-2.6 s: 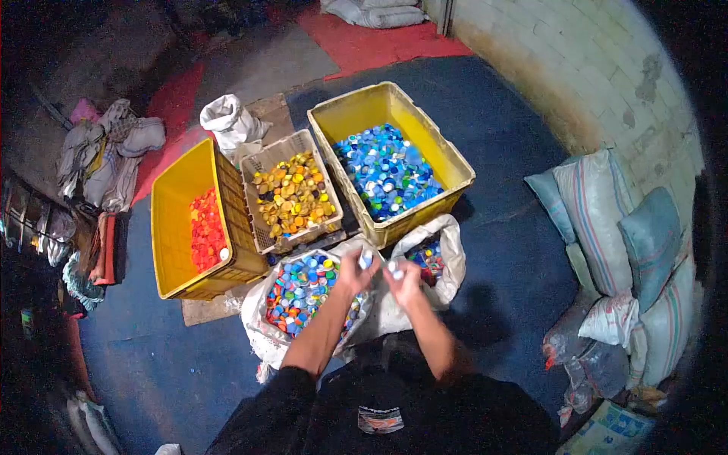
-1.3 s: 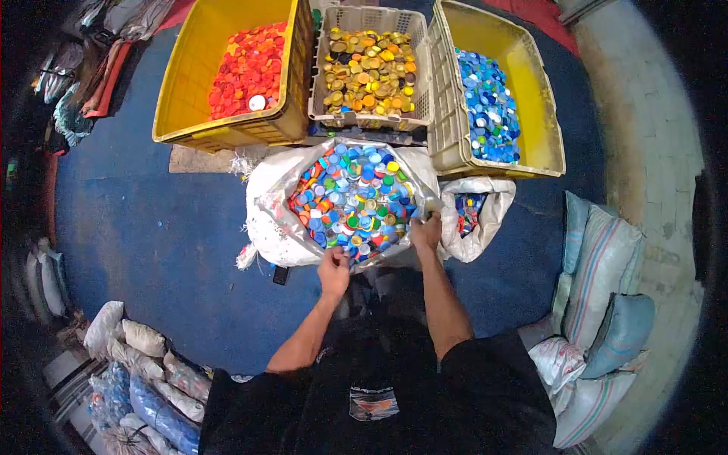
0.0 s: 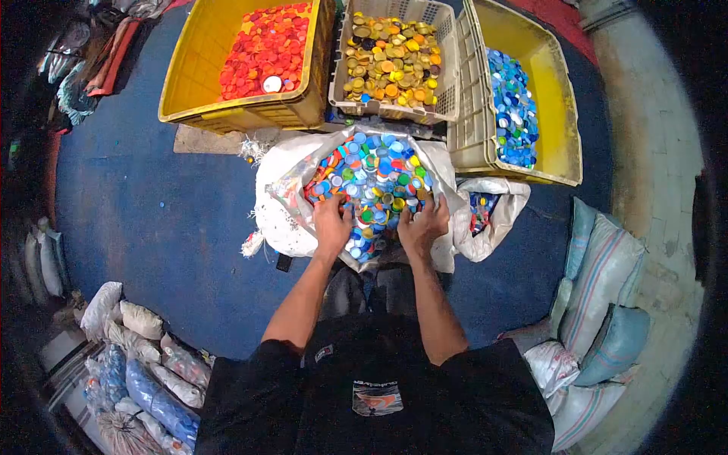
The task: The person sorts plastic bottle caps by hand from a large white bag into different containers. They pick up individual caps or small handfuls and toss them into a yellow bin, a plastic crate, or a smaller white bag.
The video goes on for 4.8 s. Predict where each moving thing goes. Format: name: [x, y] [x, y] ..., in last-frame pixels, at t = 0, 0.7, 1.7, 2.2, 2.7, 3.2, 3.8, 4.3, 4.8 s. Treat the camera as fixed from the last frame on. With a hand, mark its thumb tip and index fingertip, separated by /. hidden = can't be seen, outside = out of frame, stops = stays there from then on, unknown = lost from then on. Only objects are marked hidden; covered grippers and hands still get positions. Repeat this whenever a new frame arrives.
handful of clear and white caps: hidden [343, 204] [327, 229] [355, 175] [360, 165] [349, 179] [341, 235] [356, 205] [368, 198]
handful of clear and white caps: hidden hidden [396, 188] [411, 237] [413, 231] [405, 192] [399, 178] [416, 223] [422, 237]
left hand: [349, 208]/[343, 198] [353, 203]/[349, 197] [338, 223]/[336, 225] [366, 176]/[357, 156] [366, 169]/[361, 155] [355, 182]/[353, 175] [346, 218]/[344, 226] [366, 206]/[361, 199] [378, 200]/[368, 188]
right hand: [408, 209]/[430, 192] [406, 221]/[420, 204] [389, 189]/[392, 187] [416, 235]/[411, 224] [413, 221]/[408, 215] [397, 191]/[405, 185] [393, 180]/[399, 173] [423, 209]/[417, 208] [423, 221]/[418, 224]

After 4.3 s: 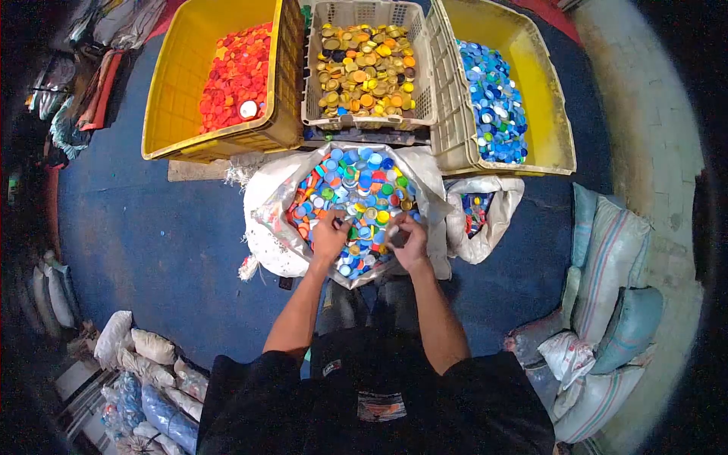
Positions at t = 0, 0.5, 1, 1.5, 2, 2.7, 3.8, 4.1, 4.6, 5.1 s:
handful of clear and white caps: [338, 224] [349, 215] [341, 210] [320, 264] [311, 259] [379, 260] hidden hidden hidden hidden
handful of clear and white caps: [398, 237] [407, 251] [403, 248] [357, 214] [353, 209] [421, 259] hidden hidden hidden hidden
left hand: [348, 223]/[342, 217] [360, 217]/[349, 205] [345, 208]/[343, 207] [316, 253]/[319, 250] [305, 246]/[312, 244] [374, 244]/[384, 240] [389, 255]/[398, 258] [352, 280]/[357, 288] [305, 281]/[315, 284] [311, 267]/[315, 265]
right hand: [403, 222]/[398, 221] [406, 234]/[401, 237] [401, 233]/[398, 234] [350, 218]/[357, 213] [348, 207]/[354, 211] [432, 255]/[419, 242] [451, 246]/[449, 237] [387, 263]/[396, 261] [345, 243]/[358, 226] [345, 239]/[357, 227]

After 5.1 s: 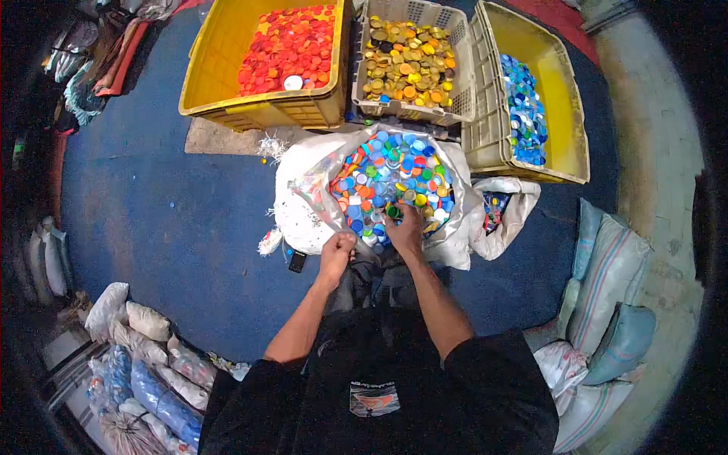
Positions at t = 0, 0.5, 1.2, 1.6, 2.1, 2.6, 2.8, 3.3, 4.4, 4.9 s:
handful of green caps: [392, 212] [429, 232] [437, 207] [429, 174] [428, 176] [443, 209] [438, 224] [444, 223] [390, 147] [394, 152]
handful of green caps: hidden hidden [375, 183] [371, 237] [370, 194] [385, 158] [396, 155] [393, 159] [371, 247] [363, 249]
left hand: [352, 240]/[355, 238] [376, 179]/[366, 165] [380, 191]/[375, 180] [369, 218]/[371, 233] [387, 190]/[380, 189] [398, 164]/[386, 145] [402, 162]/[395, 143] [402, 164]/[396, 147] [362, 235]/[385, 230] [361, 227]/[370, 238]
right hand: [388, 216]/[400, 206] [432, 224]/[428, 218] [432, 196]/[433, 200] [425, 178]/[436, 172] [429, 181]/[437, 174] [453, 206]/[442, 199] [449, 224]/[437, 215] [450, 214]/[439, 213] [387, 154]/[397, 150] [390, 147]/[391, 153]

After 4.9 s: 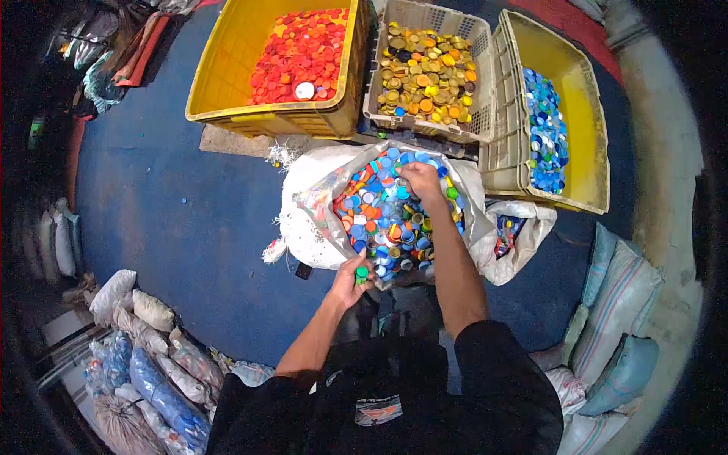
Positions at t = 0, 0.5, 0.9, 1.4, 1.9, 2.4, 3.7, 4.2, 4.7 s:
handful of green caps: [403, 173] [409, 248] [424, 232] [428, 230] [407, 210] [426, 218] [553, 221] hidden hidden
handful of green caps: [362, 274] [387, 233] [363, 240] [359, 259] [356, 260] [359, 262] [523, 206] hidden hidden
left hand: [362, 251]/[370, 263] [398, 241]/[392, 223] [373, 244]/[370, 231] [363, 236]/[365, 242] [355, 240]/[362, 245] [359, 241]/[363, 244] [526, 181]/[534, 190] [528, 168]/[533, 182] [405, 276]/[412, 283]
right hand: [398, 168]/[400, 173] [401, 230]/[395, 232] [412, 229]/[420, 233] [420, 229]/[425, 225] [406, 219]/[412, 210] [413, 223]/[424, 227] [553, 233]/[554, 207] [578, 217]/[574, 218] [470, 264]/[481, 240]

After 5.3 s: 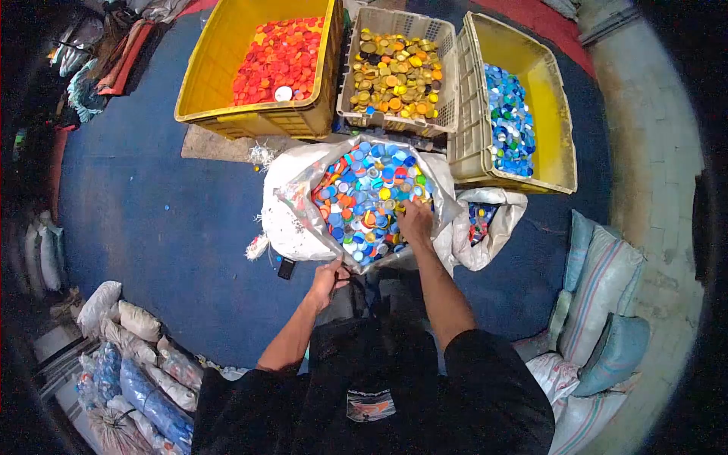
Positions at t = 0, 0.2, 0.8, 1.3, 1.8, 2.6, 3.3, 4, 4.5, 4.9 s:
handful of yellow and gold caps: [402, 208] [398, 206] [420, 236] [438, 250] [433, 192] [419, 192] [430, 209] [405, 235] [375, 237] [382, 242]
handful of yellow and gold caps: hidden hidden [373, 208] [388, 191] [366, 224] [376, 243] [386, 231] [340, 242] [333, 260] [345, 244]
left hand: [340, 257]/[347, 271] [344, 254]/[349, 263] [382, 207]/[374, 201] [394, 195]/[382, 186] [360, 211]/[364, 211] [382, 242]/[380, 241] [393, 232]/[388, 227] [337, 224]/[342, 227] [330, 241]/[334, 235] [351, 233]/[354, 232]
right hand: [400, 213]/[404, 205] [399, 213]/[404, 209] [422, 230]/[422, 223] [440, 236]/[435, 236] [436, 199]/[432, 187] [419, 200]/[422, 182] [436, 200]/[425, 208] [397, 226]/[397, 225] [370, 246]/[374, 236] [376, 245]/[381, 237]

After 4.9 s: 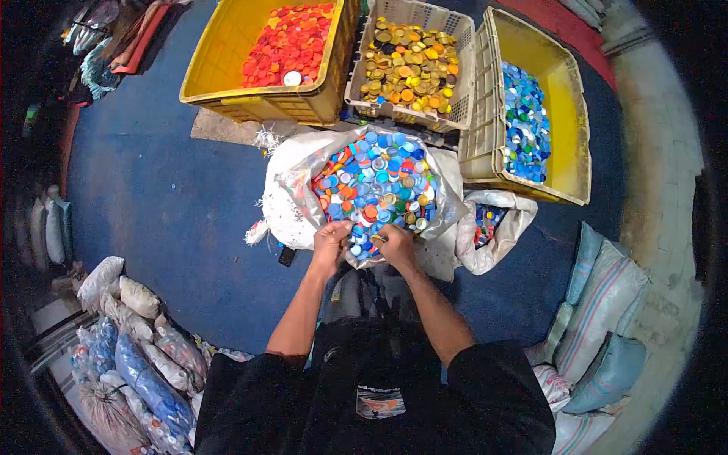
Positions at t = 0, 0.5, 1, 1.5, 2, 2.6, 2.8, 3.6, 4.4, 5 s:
handful of yellow and gold caps: [381, 238] [429, 256] [436, 264] [432, 249] [416, 245] [451, 80] hidden hidden hidden hidden
handful of yellow and gold caps: [341, 237] [395, 190] [407, 183] [379, 230] [373, 233] [414, 56] hidden hidden hidden hidden
blue bottle cap: hidden hidden hidden hidden hidden hidden hidden hidden [404, 222] [437, 270]
left hand: [349, 226]/[352, 225] [410, 194]/[399, 184] [419, 185]/[405, 182] [377, 198]/[393, 208] [361, 212]/[378, 215] [408, 22]/[428, 28] [378, 87]/[379, 101] [348, 258]/[353, 261] [359, 255]/[359, 258] [398, 241]/[399, 223]
right hand: [374, 240]/[381, 232] [435, 241]/[418, 238] [441, 255]/[427, 255] [444, 237]/[424, 231] [427, 244]/[412, 226] [482, 104]/[468, 98] [457, 168]/[453, 157] [394, 239]/[402, 230] [398, 223]/[407, 215] [441, 262]/[436, 255]

